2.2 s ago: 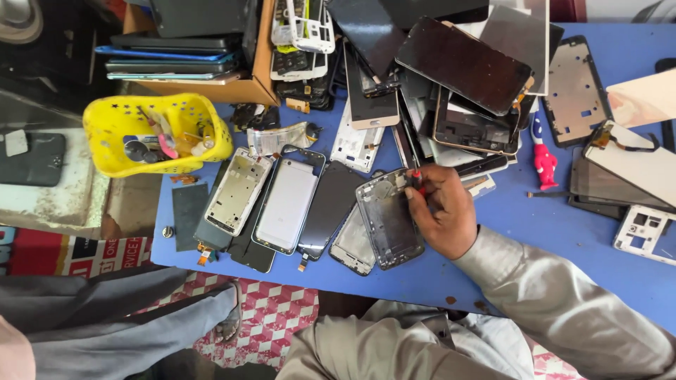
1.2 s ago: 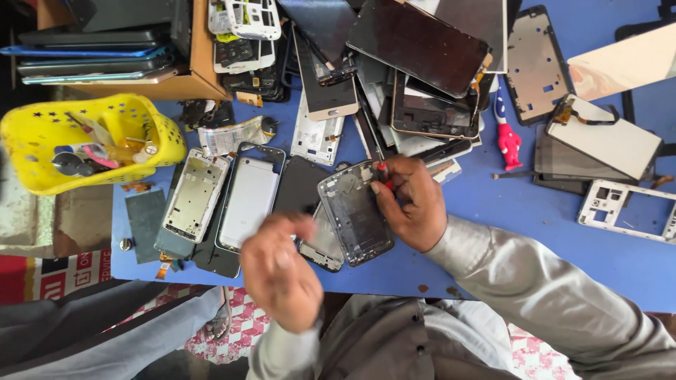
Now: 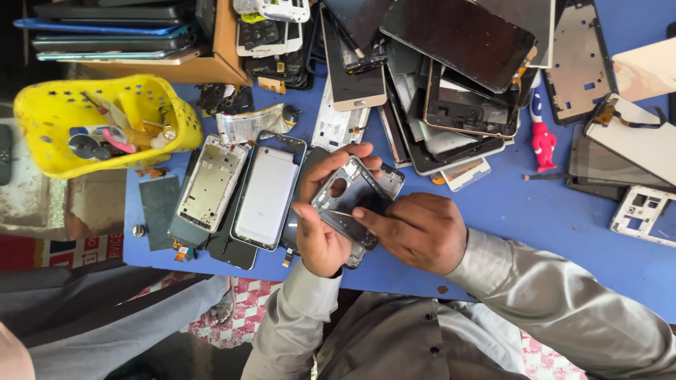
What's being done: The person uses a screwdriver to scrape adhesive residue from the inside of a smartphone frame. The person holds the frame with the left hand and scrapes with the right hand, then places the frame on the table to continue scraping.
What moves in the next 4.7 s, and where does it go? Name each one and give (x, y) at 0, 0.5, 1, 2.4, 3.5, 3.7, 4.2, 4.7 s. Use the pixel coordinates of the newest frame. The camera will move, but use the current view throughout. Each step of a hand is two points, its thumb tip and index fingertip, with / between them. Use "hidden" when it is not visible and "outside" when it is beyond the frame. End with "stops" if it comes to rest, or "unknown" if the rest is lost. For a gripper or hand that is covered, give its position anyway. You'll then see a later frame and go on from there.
dark gray smartphone frame with round camera hole: (355, 203) (365, 199) (374, 196) (365, 201) (358, 201) (348, 201) (325, 202) (334, 206)
red and black screwdriver: (364, 218) (367, 213) (374, 214) hidden (411, 221) (402, 214) (400, 216) (398, 218)
left hand: (288, 209)/(340, 157) (300, 204)/(342, 163) (308, 203)/(345, 163) (301, 213)/(337, 174) (343, 195)/(323, 168) (316, 178)/(314, 167) (285, 155)/(309, 159) (296, 184)/(300, 182)
right hand: (380, 226)/(359, 210) (379, 224)/(360, 208) (392, 222)/(374, 210) (400, 219)/(380, 207) (407, 224)/(386, 216) (408, 219)/(389, 203) (407, 222)/(384, 212) (404, 224)/(382, 216)

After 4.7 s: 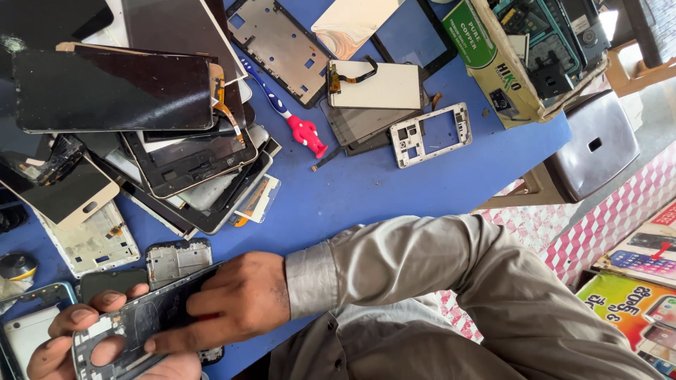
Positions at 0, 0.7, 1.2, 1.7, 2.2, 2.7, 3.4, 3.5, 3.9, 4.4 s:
dark gray smartphone frame with round camera hole: (150, 327) (146, 334) (144, 338) (131, 347) (124, 355) (128, 358) (123, 365) stops
red and black screwdriver: (190, 327) (197, 317) (157, 337) (161, 359) (159, 361) (162, 361) (159, 352) (162, 355) (164, 349) (165, 360)
left hand: (75, 348)/(75, 346) (61, 378)/(87, 338) outside/(76, 364) outside/(65, 360) outside/(75, 357) outside/(81, 355) outside/(83, 357) outside/(86, 354) outside/(97, 342) outside/(97, 348)
right hand: (207, 322)/(161, 348) (201, 327)/(159, 347) (192, 325)/(142, 342) (192, 339)/(139, 363) (192, 341)/(138, 364) (192, 343)/(139, 365) (190, 342)/(137, 359) (189, 343)/(139, 356) (189, 347)/(144, 355) (191, 352)/(142, 361)

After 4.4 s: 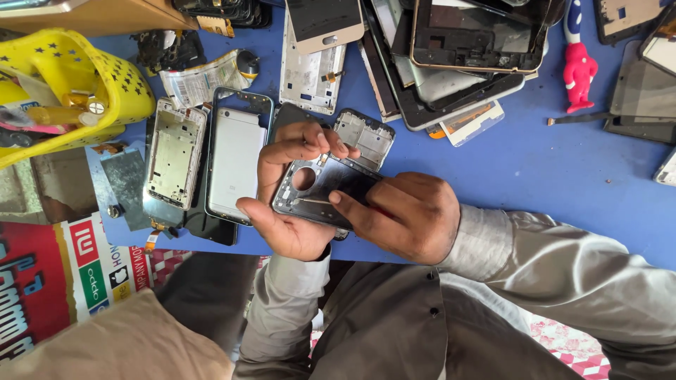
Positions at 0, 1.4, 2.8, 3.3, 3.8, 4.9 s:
dark gray smartphone frame with round camera hole: (330, 192) (305, 190) (321, 183) (312, 179) (309, 184) (320, 187)
red and black screwdriver: (346, 207) (348, 180) (375, 173) (369, 189) (396, 199) (392, 203)
left hand: (233, 207)/(316, 161) (201, 214)/(286, 157) (250, 167)/(298, 105) (243, 159)/(286, 122) (226, 136)/(283, 93) (270, 164)/(303, 133)
right hand: (362, 215)/(337, 196) (357, 186)/(345, 165) (364, 174)/(355, 148) (372, 215)/(381, 152) (381, 195)/(375, 166) (365, 191)/(357, 173)

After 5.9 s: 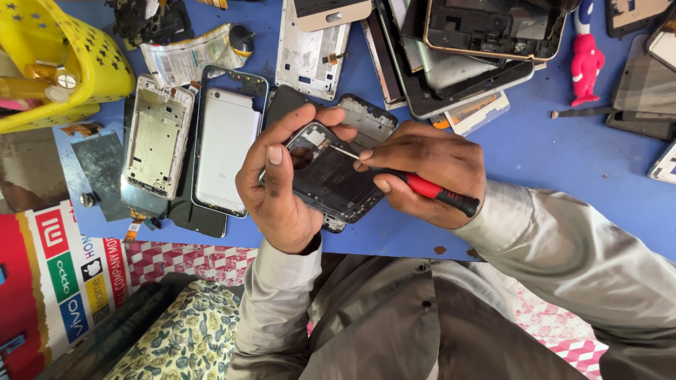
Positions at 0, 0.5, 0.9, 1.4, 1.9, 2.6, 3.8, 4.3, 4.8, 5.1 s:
red and black screwdriver: (410, 180) (417, 171) (420, 171) (422, 171) (417, 172) (422, 174) (417, 178) (421, 170) stops
left hand: (272, 139)/(312, 109) (271, 143)/(314, 111) (281, 146)/(316, 116) (283, 148)/(318, 124) (270, 146)/(311, 119) (278, 147)/(311, 120) (281, 150)/(312, 123) (283, 153)/(316, 128) (287, 154)/(322, 131) (291, 158)/(324, 136)
right hand: (377, 178)/(371, 156) (379, 166)/(369, 151) (379, 166)/(372, 151) (382, 167)/(371, 156) (382, 165)/(366, 155) (381, 168)/(370, 152) (373, 172)/(366, 154) (380, 169)/(361, 156) (381, 171)/(362, 167) (385, 168)/(365, 166)

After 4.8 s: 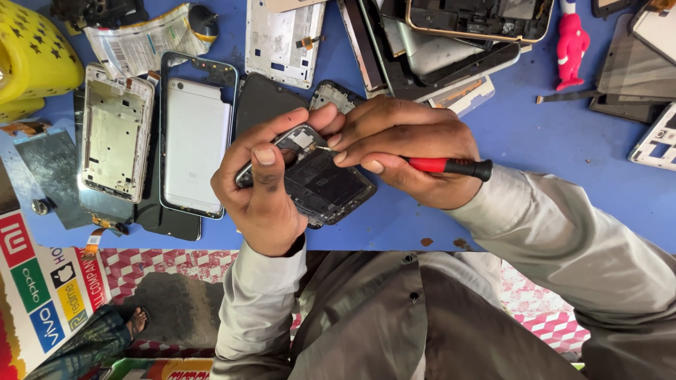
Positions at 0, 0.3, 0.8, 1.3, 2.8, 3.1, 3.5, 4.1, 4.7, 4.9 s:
dark gray smartphone frame with round camera hole: (313, 175) (313, 177) (312, 179) (300, 161) (286, 151) (292, 171) (297, 176) (339, 176) (348, 150) (348, 147)
red and black screwdriver: (413, 163) (417, 161) (415, 165) (391, 183) (351, 167) (356, 163) (360, 152) (382, 149) (432, 139) (445, 122)
left hand: (265, 146)/(301, 120) (270, 151)/(305, 125) (272, 151)/(307, 119) (237, 123)/(271, 98) (210, 166)/(213, 72) (250, 177)/(218, 94) (229, 151)/(253, 85) (238, 150)/(255, 113) (231, 111)/(248, 99) (240, 126)/(238, 102)
right hand: (371, 163)/(349, 159) (375, 159)/(351, 158) (368, 169)/(345, 163) (342, 201)/(335, 153) (345, 178)/(331, 153) (339, 188)/(324, 157) (340, 185)/(323, 167) (383, 155)/(360, 160) (413, 151)/(399, 157) (419, 149)/(404, 158)

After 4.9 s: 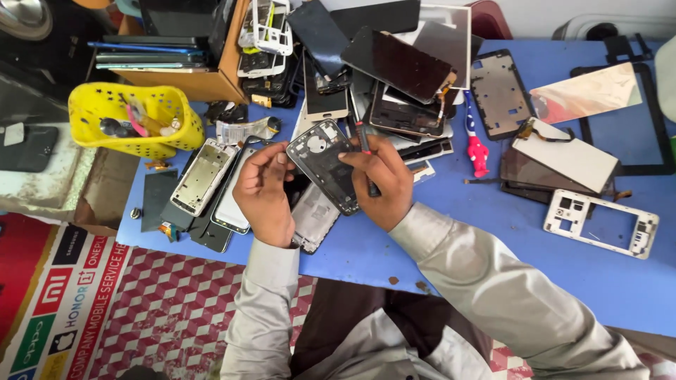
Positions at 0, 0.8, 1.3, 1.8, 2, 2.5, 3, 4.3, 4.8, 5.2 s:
dark gray smartphone frame with round camera hole: (327, 167) (337, 177) (342, 153) (313, 164) (298, 164) (298, 184) (302, 187) (315, 195) stops
red and black screwdriver: (364, 150) (383, 159) (393, 147) (387, 155) (376, 182) (363, 200) (368, 201) stops
left hand: (282, 157)/(283, 149) (275, 146)/(268, 119) (335, 107)/(382, 105) (322, 103)/(363, 146) (324, 107)/(354, 155) (335, 145)/(353, 165) (341, 150)/(354, 163) (339, 186)/(353, 167) stops
right hand: (358, 167)/(346, 159) (370, 170)/(363, 159) (379, 160)/(377, 146) (376, 171)/(377, 152) (369, 191)/(367, 161) (371, 195)/(364, 191) (360, 206)/(359, 193) (355, 199)/(351, 190) (352, 201)/(346, 190) (350, 204)/(346, 191)

